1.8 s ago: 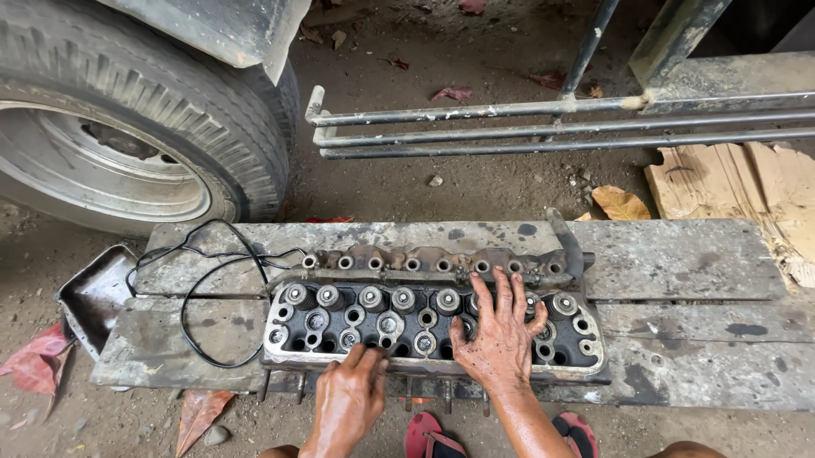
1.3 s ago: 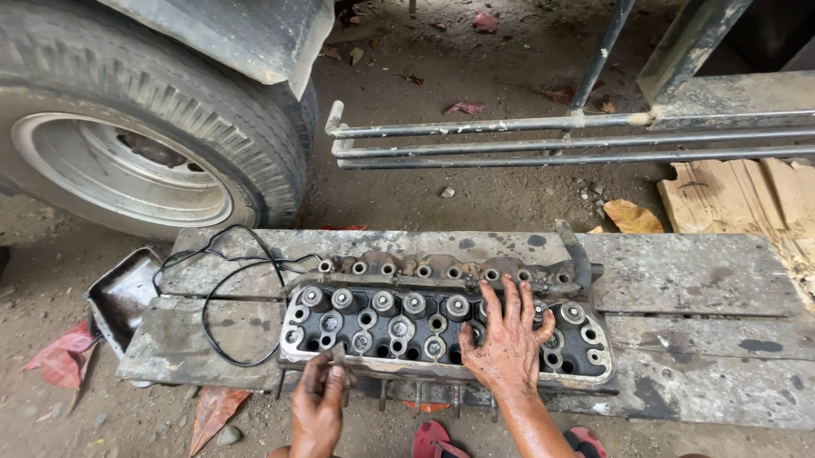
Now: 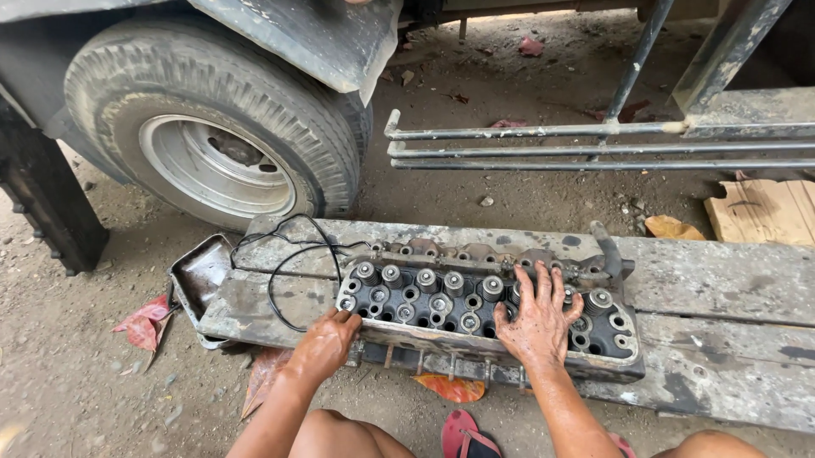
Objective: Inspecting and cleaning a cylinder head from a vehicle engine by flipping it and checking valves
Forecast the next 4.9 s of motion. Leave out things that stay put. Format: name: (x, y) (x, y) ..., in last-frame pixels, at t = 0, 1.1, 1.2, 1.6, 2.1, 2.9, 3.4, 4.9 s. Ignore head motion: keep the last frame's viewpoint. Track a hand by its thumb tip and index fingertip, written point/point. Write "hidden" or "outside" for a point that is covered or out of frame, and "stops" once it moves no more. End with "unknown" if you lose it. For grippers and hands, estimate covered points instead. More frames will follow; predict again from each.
small metal scraper blade: hidden (365, 330) (363, 316) (327, 278) (320, 278) (317, 275) (448, 376) hidden
left hand: (354, 332)/(353, 323) (381, 329)/(360, 330) (376, 320)/(362, 320) (338, 272)/(330, 281) (328, 275)/(320, 285) (323, 283)/(321, 282) (444, 408)/(435, 389) (467, 390)/(457, 375)

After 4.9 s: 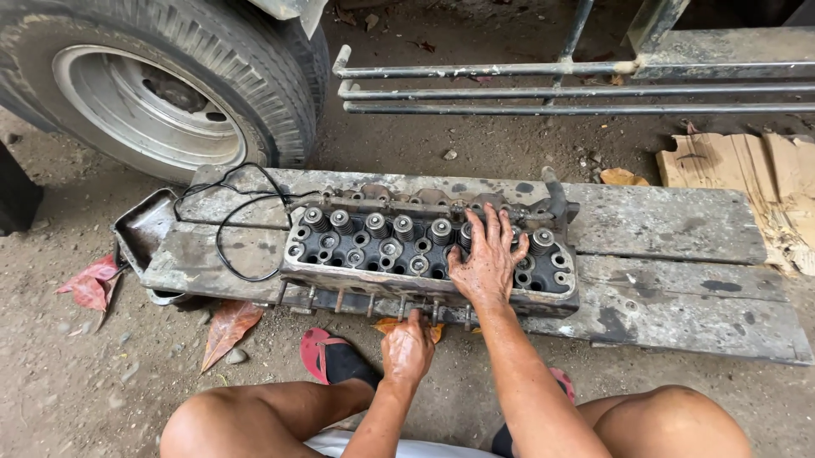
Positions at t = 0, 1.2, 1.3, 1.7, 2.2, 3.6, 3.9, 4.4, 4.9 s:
left hand: (423, 328)/(413, 315) (359, 212)/(354, 216) (362, 207)/(355, 210) (364, 210)/(357, 207) (365, 214)/(356, 209) (365, 214)/(357, 210) (366, 214)/(357, 211) (366, 214)/(357, 211) (360, 219)/(352, 213)

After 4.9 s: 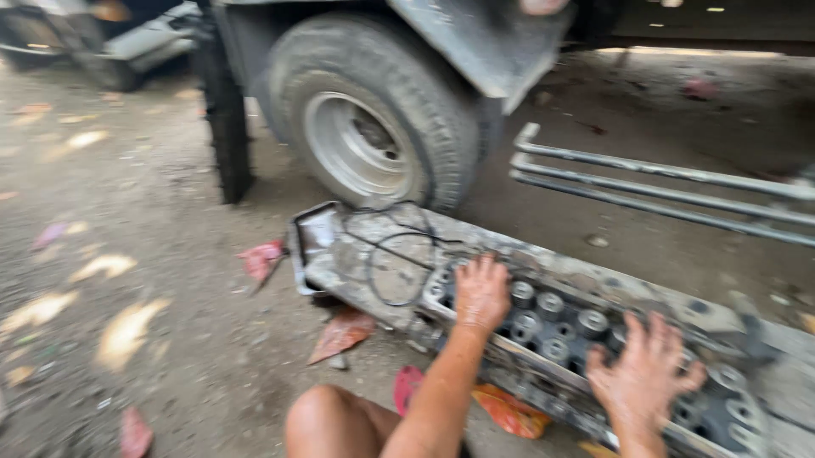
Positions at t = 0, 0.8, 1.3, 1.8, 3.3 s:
left hand: (508, 280)/(501, 272) (506, 276)/(497, 274) (508, 277)/(499, 274) (508, 276)/(497, 275) (516, 355)/(514, 340)

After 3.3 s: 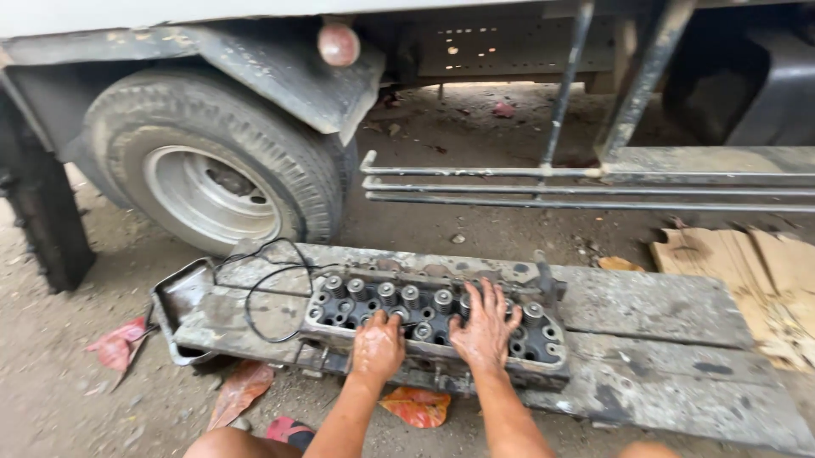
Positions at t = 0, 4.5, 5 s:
engine cylinder head: (436, 321) (457, 301) (459, 287)
right hand: (456, 322)/(470, 284) (548, 302)/(560, 292) (538, 275)/(565, 268)

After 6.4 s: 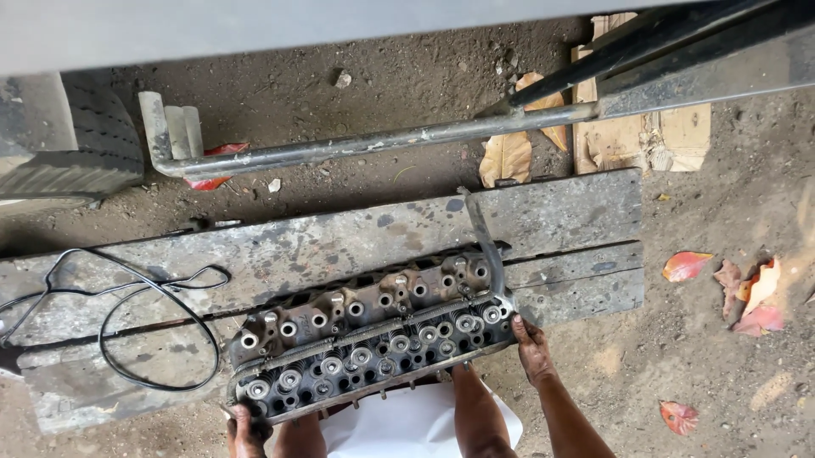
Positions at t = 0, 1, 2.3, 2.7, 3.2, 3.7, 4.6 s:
engine cylinder head: (372, 346) (355, 362) (378, 324) (371, 313) (369, 310) (375, 313) (416, 372)
small metal scraper blade: (227, 412) (180, 384) (175, 261) (209, 251) (303, 246) (318, 256) (315, 288)
left hand: (234, 404)/(248, 400) (203, 370)/(182, 389) (208, 262)/(143, 295) (223, 252)/(194, 285) (313, 256)/(291, 276) (328, 266)/(296, 279) (312, 307)/(313, 289)
right hand: (516, 318)/(506, 318) (501, 391)/(489, 389) (536, 310)/(526, 331) (537, 295)/(544, 312) (525, 293)/(538, 328) (520, 293)/(534, 308) (512, 376)/(509, 351)

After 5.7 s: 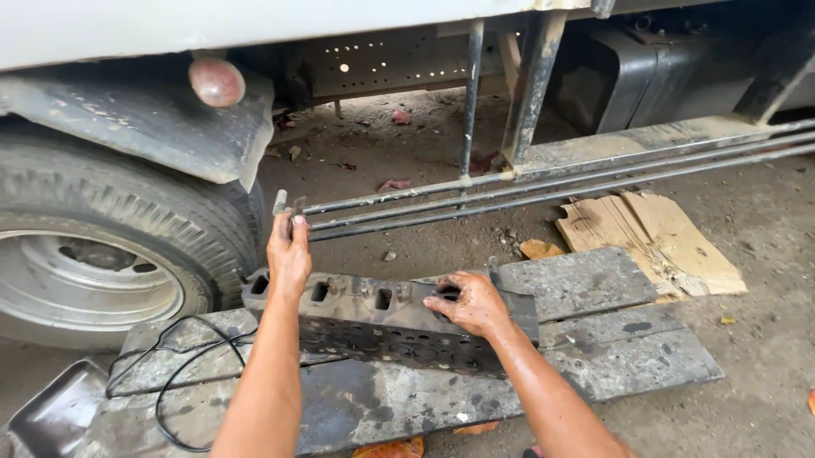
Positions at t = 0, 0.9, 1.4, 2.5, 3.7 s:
small metal scraper blade: (281, 207) (367, 351) (395, 353) (351, 335) (401, 342)
left hand: (298, 221)/(304, 219) (378, 342)/(376, 341) (399, 345)/(399, 349) (356, 335)/(355, 328) (402, 343)/(399, 331)

